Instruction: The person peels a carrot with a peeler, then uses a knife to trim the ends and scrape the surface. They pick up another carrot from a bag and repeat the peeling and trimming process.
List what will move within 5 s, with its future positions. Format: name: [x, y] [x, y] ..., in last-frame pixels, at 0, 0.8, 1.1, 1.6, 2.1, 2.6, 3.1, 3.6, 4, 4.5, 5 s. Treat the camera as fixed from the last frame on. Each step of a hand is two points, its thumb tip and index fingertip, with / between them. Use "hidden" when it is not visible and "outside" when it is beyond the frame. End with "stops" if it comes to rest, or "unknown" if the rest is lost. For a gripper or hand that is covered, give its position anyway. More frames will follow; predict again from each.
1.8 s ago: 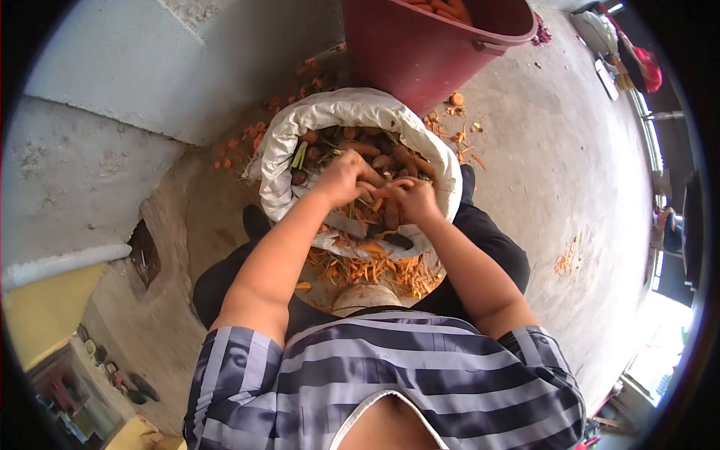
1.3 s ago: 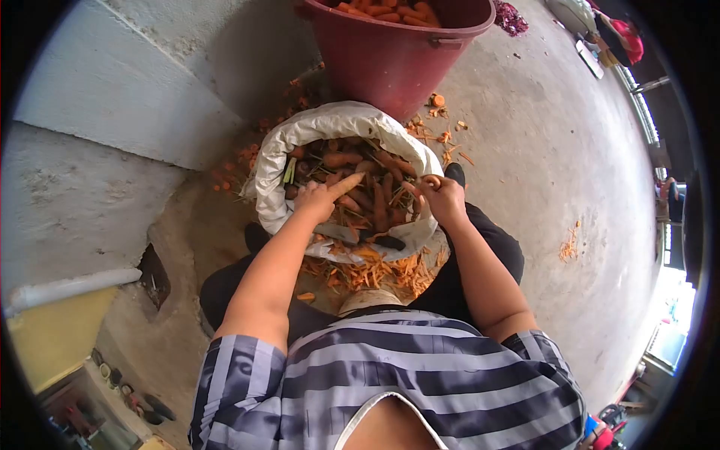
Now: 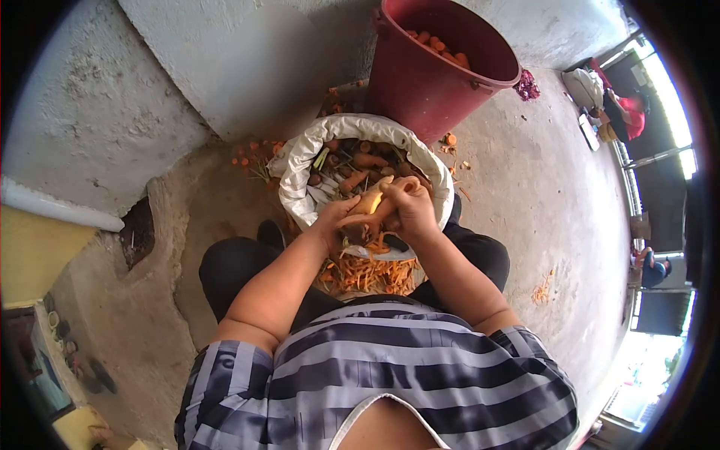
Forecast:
large carrot: [370, 199] [368, 197] [373, 205] [376, 211] [377, 213] [371, 223] [370, 223] [370, 218] stops
orange-brown Y-shaped peeler: [380, 211] [378, 202] [444, 159] [445, 160] [418, 170] [402, 188] [392, 199] [381, 214] [417, 181] [427, 168] [439, 162]
left hand: [360, 195]/[375, 206] [364, 193]/[380, 205] [366, 190]/[383, 204] [371, 194]/[387, 207] [375, 193]/[387, 203] [373, 202]/[385, 212] [375, 198]/[387, 205] [372, 196]/[385, 209] [366, 192]/[380, 203] [368, 194]/[382, 207] [369, 197]/[382, 211]
right hand: [387, 184]/[392, 191] [386, 172]/[389, 175] [461, 139]/[459, 146] [455, 141]/[457, 147] [434, 144]/[434, 150] [413, 159]/[412, 162] [396, 170]/[398, 175] [387, 179]/[390, 184] [426, 154]/[428, 161] [440, 146]/[442, 151] [446, 144]/[446, 149]

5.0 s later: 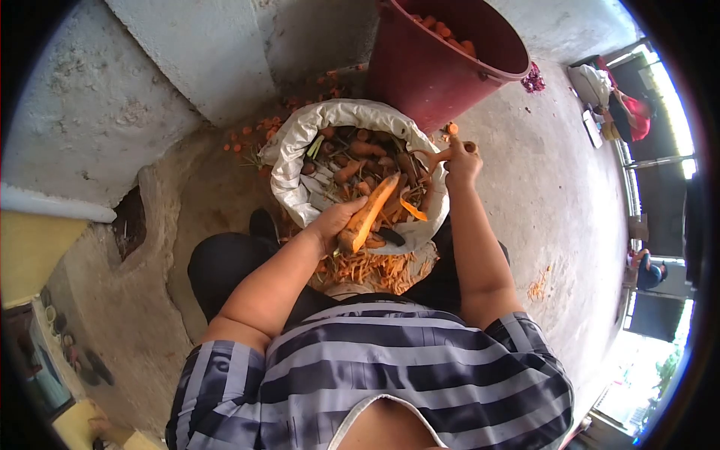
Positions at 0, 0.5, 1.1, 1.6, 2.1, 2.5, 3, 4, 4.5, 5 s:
large carrot: [369, 214] [368, 221] [367, 216] [364, 222] [340, 190] [331, 185] [333, 177] [353, 184] [366, 179] [372, 186]
orange-brown Y-shaped peeler: [441, 156] [431, 158] [436, 160] [410, 178] [402, 170] stops
wide-bladed knife with black handle: [387, 235] [387, 235] [387, 235] [387, 235] hidden hidden hidden [327, 185] [343, 177] [346, 179]
left hand: [364, 195]/[379, 210] [367, 202]/[380, 217] [364, 198]/[376, 213] [366, 199]/[376, 208] [333, 176]/[345, 186] [324, 173]/[335, 181] [326, 164]/[337, 169] [336, 181]/[351, 178] [350, 177]/[365, 181] [357, 182]/[372, 189]
right hand: [450, 138]/[450, 143] [442, 138]/[444, 140] [449, 140]/[451, 146] [423, 150]/[422, 152] [380, 207]/[388, 204] [376, 229]/[376, 217] [372, 219]/[374, 221] [342, 227]/[368, 205] [352, 227]/[382, 196] [358, 225]/[369, 214]

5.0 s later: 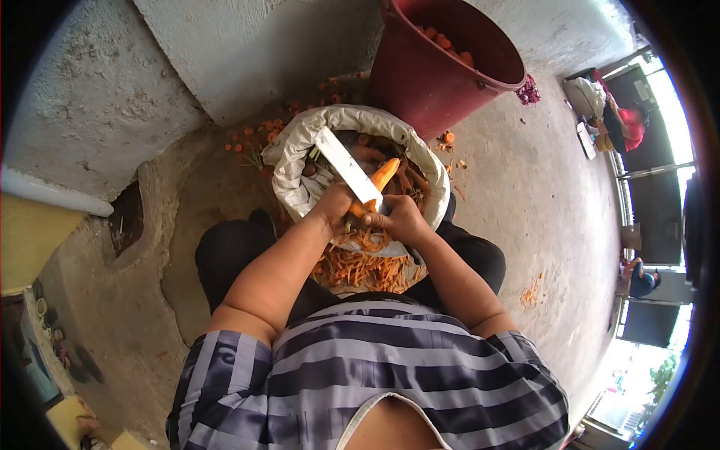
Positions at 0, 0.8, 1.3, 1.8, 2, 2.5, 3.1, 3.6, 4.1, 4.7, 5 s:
large carrot: [377, 182] [357, 168] [356, 186] [371, 180] [366, 175] [373, 176] [359, 196] [359, 203] [346, 193] stops
wide-bladed knife with black handle: [353, 174] [339, 171] [361, 157] [344, 176] [349, 171] [352, 167] [359, 163] [363, 163] [362, 163] [349, 174] [372, 162]
left hand: [364, 177]/[377, 185] [347, 170]/[362, 171] [348, 168]/[365, 172] [351, 180]/[363, 181] [355, 184]/[367, 187] [359, 178]/[368, 180] [358, 178]/[369, 177] [354, 174]/[363, 168] [344, 171]/[359, 176] [340, 172]/[354, 178] [345, 169]/[362, 178]
right hand: [363, 218]/[372, 210] [352, 215]/[364, 212] [371, 197]/[394, 197] [352, 219]/[374, 201] [354, 213]/[370, 206] [361, 212]/[372, 207] [361, 208]/[368, 204] [366, 204]/[377, 207] [377, 210]/[389, 209] [366, 212]/[376, 208] [383, 205]/[387, 204]

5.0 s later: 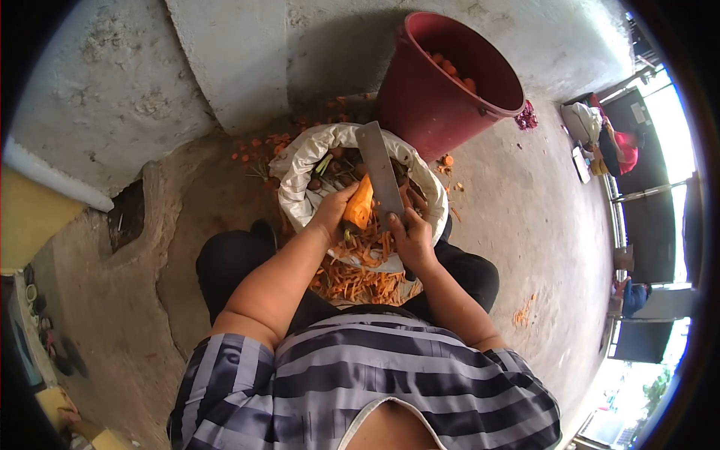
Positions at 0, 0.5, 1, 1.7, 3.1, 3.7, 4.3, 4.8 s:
large carrot: [359, 202] [366, 201] [364, 202] [380, 188] [376, 181] [367, 183] [375, 181] [379, 186]
wide-bladed knife with black handle: [382, 178] [365, 181] [356, 186] [372, 175] [361, 173] [348, 181] [355, 176] [373, 170]
left hand: [356, 183]/[372, 193] [363, 188]/[376, 194] [361, 192]/[377, 197] [369, 195]/[377, 188] [359, 178]/[367, 177] [366, 190]/[363, 184] [356, 180]/[364, 185] [356, 177]/[371, 178]
right hand: [391, 217]/[394, 217] [370, 226]/[390, 220] [372, 223]/[387, 220] [381, 219]/[387, 211] [378, 216]/[387, 213] [367, 221]/[378, 220] [369, 219]/[376, 213] [381, 212]/[391, 210]

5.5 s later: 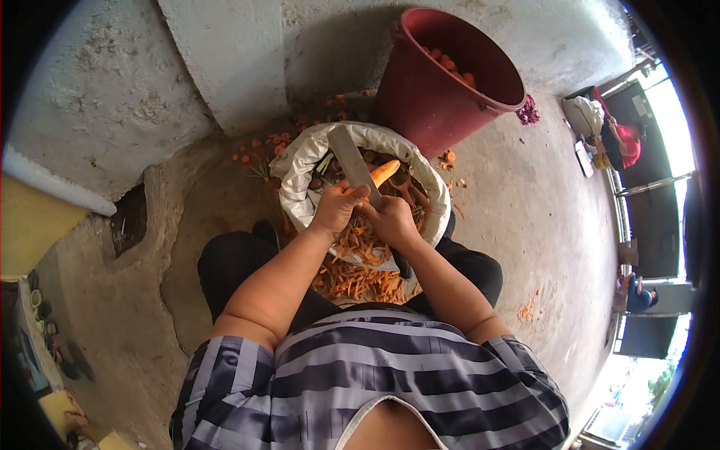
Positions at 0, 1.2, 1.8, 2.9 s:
large carrot: [376, 179] [376, 181] [372, 184] [368, 241]
wide-bladed knife with black handle: [358, 173] [396, 161] [387, 170] [366, 216]
left hand: [364, 188]/[367, 189] [351, 179]/[373, 175] [352, 176]/[370, 173] [371, 255]/[365, 243]
right hand: [357, 206]/[371, 212] [394, 193]/[386, 203] [389, 211]/[392, 213] [384, 259]/[385, 250]

